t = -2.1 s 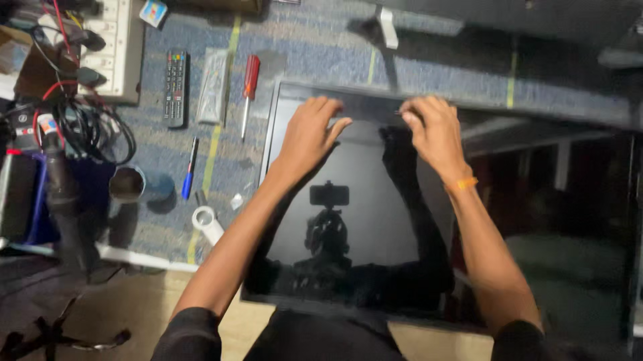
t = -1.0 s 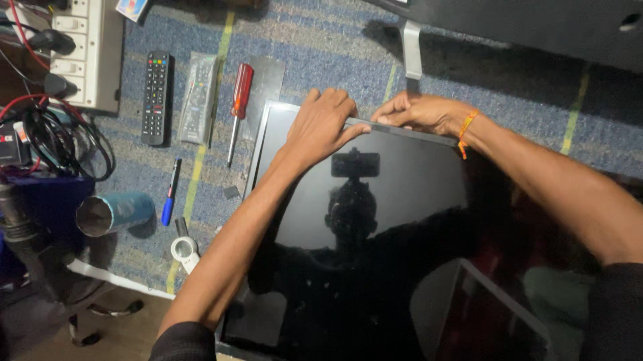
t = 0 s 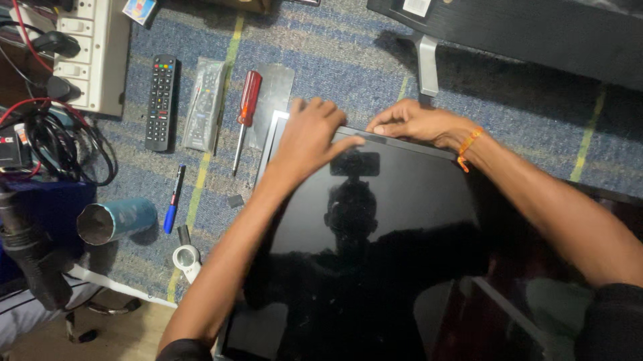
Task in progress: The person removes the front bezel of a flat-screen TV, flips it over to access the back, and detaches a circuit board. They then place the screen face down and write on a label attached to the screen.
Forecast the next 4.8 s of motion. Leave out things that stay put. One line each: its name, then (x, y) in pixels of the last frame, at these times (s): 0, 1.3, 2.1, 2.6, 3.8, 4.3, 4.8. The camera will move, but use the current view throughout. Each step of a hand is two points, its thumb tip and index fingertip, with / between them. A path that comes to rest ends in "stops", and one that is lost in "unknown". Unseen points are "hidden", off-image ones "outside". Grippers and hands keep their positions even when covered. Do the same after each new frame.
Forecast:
thin black TV bezel frame: (457, 281) (472, 280) (468, 282) (468, 258) (489, 267) (475, 259) (476, 264)
small yellow screwdriver: hidden (425, 141) hidden hidden hidden hidden (442, 108)
left hand: (365, 144)/(345, 128) (398, 154)/(381, 131) (405, 160)/(386, 140) (404, 133)/(379, 114) (394, 159)/(385, 141) (396, 164)/(382, 148) (403, 152)/(390, 129)
right hand: (377, 135)/(369, 137) (399, 140)/(396, 146) (403, 144)/(403, 155) (406, 123)/(401, 123) (409, 159)/(419, 139) (412, 158)/(427, 133) (422, 161)/(423, 135)

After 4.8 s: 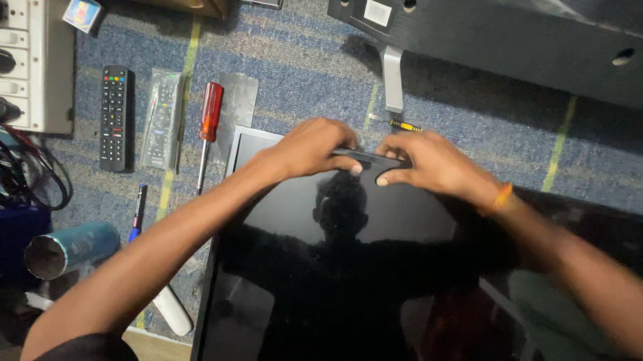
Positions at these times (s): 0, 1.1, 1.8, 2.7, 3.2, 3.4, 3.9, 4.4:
thin black TV bezel frame: (427, 286) (429, 304) (409, 285) (385, 274) (390, 274) (388, 271) stops
left hand: (359, 175)/(347, 151) (361, 172)/(343, 158) (289, 155)/(272, 140) (290, 147)/(274, 134) (291, 149)/(275, 136) (289, 149)/(277, 135) (284, 148)/(270, 133) (274, 144)/(255, 131)
right hand: (378, 184)/(379, 157) (382, 150)/(391, 145) (311, 136)/(304, 141) (304, 141)/(294, 141) (303, 141)/(296, 143) (306, 138)/(296, 142) (305, 136)/(300, 140) (284, 135)/(275, 136)

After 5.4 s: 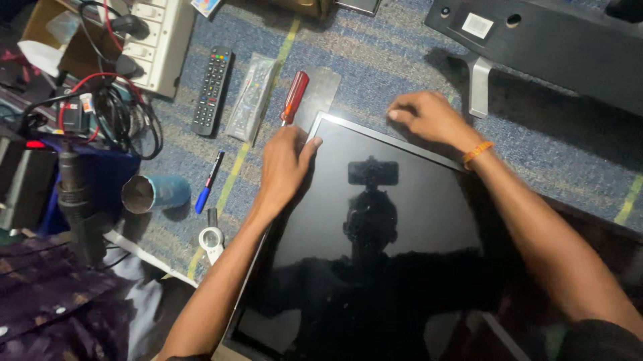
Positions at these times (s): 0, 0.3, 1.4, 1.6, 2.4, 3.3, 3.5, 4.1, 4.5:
thin black TV bezel frame: (447, 286) (446, 284) (435, 276) (434, 279) (436, 280) (466, 349) outside outside outside
left hand: (317, 140)/(300, 145) (321, 139)/(301, 143) (324, 139)/(309, 135) (324, 140)/(307, 137) (323, 136)/(305, 134) (273, 244)/(266, 230) (254, 248)/(250, 239) (159, 175)/(176, 170) outside
right hand: (390, 117)/(389, 113) (347, 119)/(343, 120) (336, 114)/(331, 121) (337, 118)/(332, 123) (335, 103)/(334, 97) outside outside outside outside

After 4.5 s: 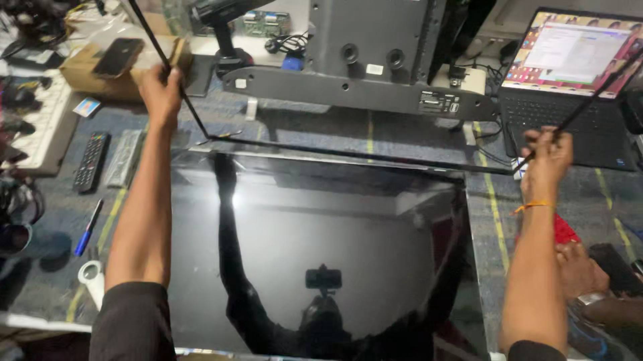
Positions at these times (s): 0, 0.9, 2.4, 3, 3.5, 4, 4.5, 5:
thin black TV bezel frame: (372, 70) (345, 114) stops
flat-screen TV panel: (316, 251) (316, 251) (316, 251) (316, 251) (316, 251) (301, 232) (301, 236) (293, 235)
left hand: (179, 54)/(173, 52) (155, 201)/(154, 190) (148, 325)/(180, 302) (95, 313)/(102, 301) (211, 349)/(185, 320) (228, 340)/(247, 316) (203, 306)/(235, 284) (210, 321)/(228, 305)
right hand: (549, 119)/(548, 120) (515, 206)/(511, 196) outside/(424, 345) (480, 340)/(483, 330) outside/(451, 358) (316, 347)/(299, 324) (310, 327)/(296, 310) (306, 337)/(292, 322)

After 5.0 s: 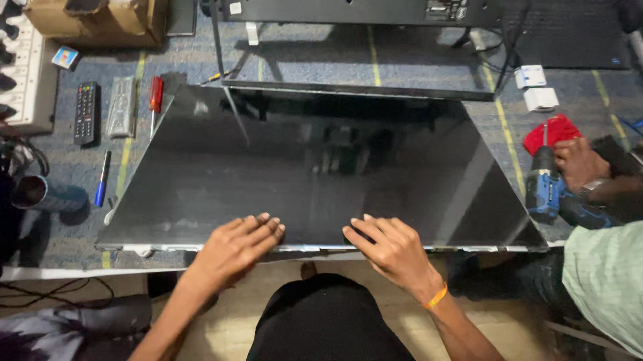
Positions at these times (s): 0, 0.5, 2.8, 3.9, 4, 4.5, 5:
flat-screen TV panel: (321, 165) (328, 179) (331, 185) (323, 177) (327, 173) (328, 185) (323, 205)
left hand: (264, 243)/(280, 224) (285, 279)/(298, 265) (282, 288)/(291, 269) (265, 266)/(281, 243) (266, 267)/(282, 245) (236, 293)/(221, 282) (227, 257)/(234, 244)
right hand: (364, 241)/(349, 228) (371, 268)/(358, 255) outside (405, 269)/(385, 245) (402, 272)/(383, 246) (412, 288)/(414, 276) (402, 262)/(402, 257)

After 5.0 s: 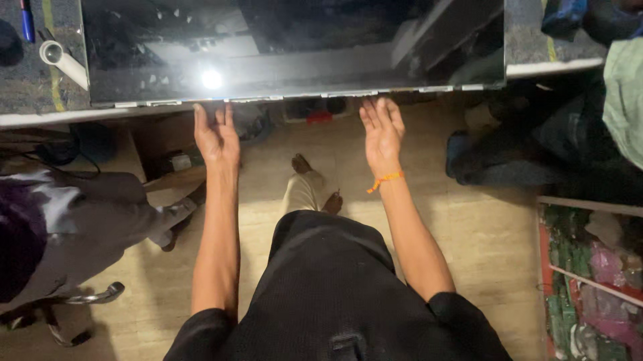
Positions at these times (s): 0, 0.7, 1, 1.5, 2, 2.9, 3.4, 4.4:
flat-screen TV panel: (293, 35) (298, 39) (300, 35) (319, 20) (311, 13) outside outside outside
left hand: (192, 101)/(200, 90) (174, 89)/(190, 75) (160, 87)/(175, 77) (181, 86)/(179, 76) (186, 89)/(181, 83) (180, 92)/(182, 90) (103, 127)/(117, 118) (230, 110)/(241, 81)
right hand: (383, 92)/(383, 89) (386, 75)/(386, 68) (382, 80)/(394, 66) (383, 75)/(391, 65) (383, 76)/(390, 70) (382, 83)/(388, 81) (458, 102)/(469, 97) (361, 97)/(333, 71)

